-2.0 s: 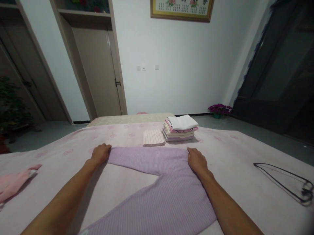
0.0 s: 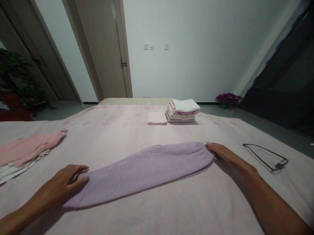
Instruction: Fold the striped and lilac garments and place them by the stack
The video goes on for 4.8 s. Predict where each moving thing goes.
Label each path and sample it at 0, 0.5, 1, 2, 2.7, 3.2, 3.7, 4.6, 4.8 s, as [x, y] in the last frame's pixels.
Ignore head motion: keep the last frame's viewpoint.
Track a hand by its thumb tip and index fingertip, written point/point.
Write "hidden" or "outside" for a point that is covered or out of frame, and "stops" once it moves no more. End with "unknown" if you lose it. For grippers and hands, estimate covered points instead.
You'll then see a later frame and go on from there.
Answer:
lilac ribbed pants: [146, 170] [144, 167] [146, 143] [145, 140] [145, 141] [149, 143] stops
left hand: [85, 178]/[86, 172] [92, 165]/[90, 166] unknown

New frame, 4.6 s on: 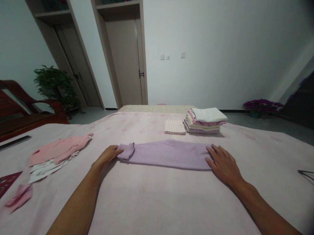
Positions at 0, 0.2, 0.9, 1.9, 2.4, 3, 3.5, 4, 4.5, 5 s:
lilac ribbed pants: [166, 154] [166, 154] [165, 154] [165, 154] [166, 154] [180, 151] stops
right hand: [210, 158]/[208, 150] [209, 159]/[207, 150] [210, 159]/[207, 150] [209, 158]/[208, 150] [208, 158]/[205, 150] [166, 166]/[168, 154] [171, 169]/[170, 168] [168, 168]/[167, 167] [167, 169]/[168, 171] [169, 171]/[168, 171]

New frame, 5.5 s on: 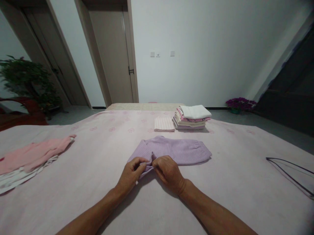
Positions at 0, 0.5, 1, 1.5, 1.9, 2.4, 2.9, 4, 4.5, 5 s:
lilac ribbed pants: [167, 148] [167, 148] [167, 148] [167, 148] [167, 148] [167, 148] [167, 148] [166, 146] [157, 151] [151, 150]
left hand: [147, 163]/[148, 163] [144, 168]/[147, 167] [148, 166]/[147, 162] [151, 168]/[148, 163] [149, 167]/[148, 163] [152, 168]/[150, 165] [148, 167]/[151, 166] [146, 170]/[149, 169] [117, 139]/[116, 140] [101, 143]/[100, 147]
right hand: [156, 167]/[154, 169] [156, 166]/[153, 162] [154, 167]/[153, 167] [154, 168]/[153, 169] [153, 168]/[153, 169] [153, 168]/[153, 167] [154, 167]/[153, 163] [153, 167]/[156, 158] [177, 143]/[175, 140] [189, 145]/[191, 139]

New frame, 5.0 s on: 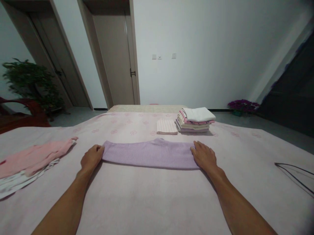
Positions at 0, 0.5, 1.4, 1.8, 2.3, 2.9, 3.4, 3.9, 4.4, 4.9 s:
lilac ribbed pants: [155, 154] [154, 155] [156, 155] [158, 155] [159, 154] [162, 156] [157, 154] stops
left hand: [104, 146]/[103, 150] [105, 146]/[105, 142] [147, 135]/[147, 137] [163, 136]/[159, 140] [161, 135]/[160, 139] [165, 143]/[166, 140] [153, 144]/[153, 137] [120, 144]/[119, 141] [111, 144]/[108, 143] [129, 144]/[128, 144]

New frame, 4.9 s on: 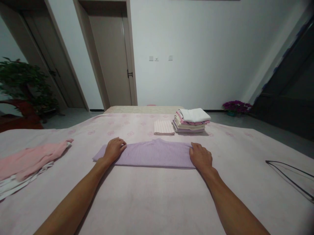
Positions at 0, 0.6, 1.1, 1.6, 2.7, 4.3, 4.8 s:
left hand: [126, 145]/[126, 145] [125, 144]/[125, 144] [129, 154]/[132, 146] [128, 154]/[130, 145] [120, 150]/[119, 143] stops
right hand: [192, 148]/[192, 144] [192, 149]/[192, 144] [194, 146]/[198, 147] [197, 146]/[202, 146] [206, 153]/[202, 151] [207, 152]/[207, 155] [201, 147]/[204, 153]

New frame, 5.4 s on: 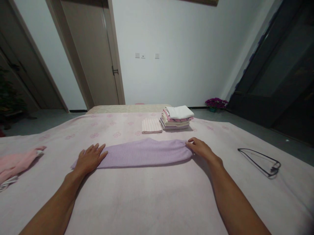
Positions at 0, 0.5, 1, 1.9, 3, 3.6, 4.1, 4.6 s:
lilac ribbed pants: [140, 153] [140, 153] [141, 153] [140, 154] [141, 154] [151, 149] stops
left hand: [105, 153]/[104, 145] [105, 153]/[104, 145] [116, 153]/[118, 143] [87, 149]/[85, 150] [91, 151]/[84, 156] [139, 166]/[135, 161] [131, 163]/[129, 164] [134, 169]/[134, 166]
right hand: [186, 143]/[188, 143] [164, 153]/[164, 144] [168, 151]/[169, 142] [168, 150]/[169, 142] [168, 150]/[169, 142] [155, 158]/[150, 156] [149, 164]/[144, 162] [148, 166]/[143, 163]

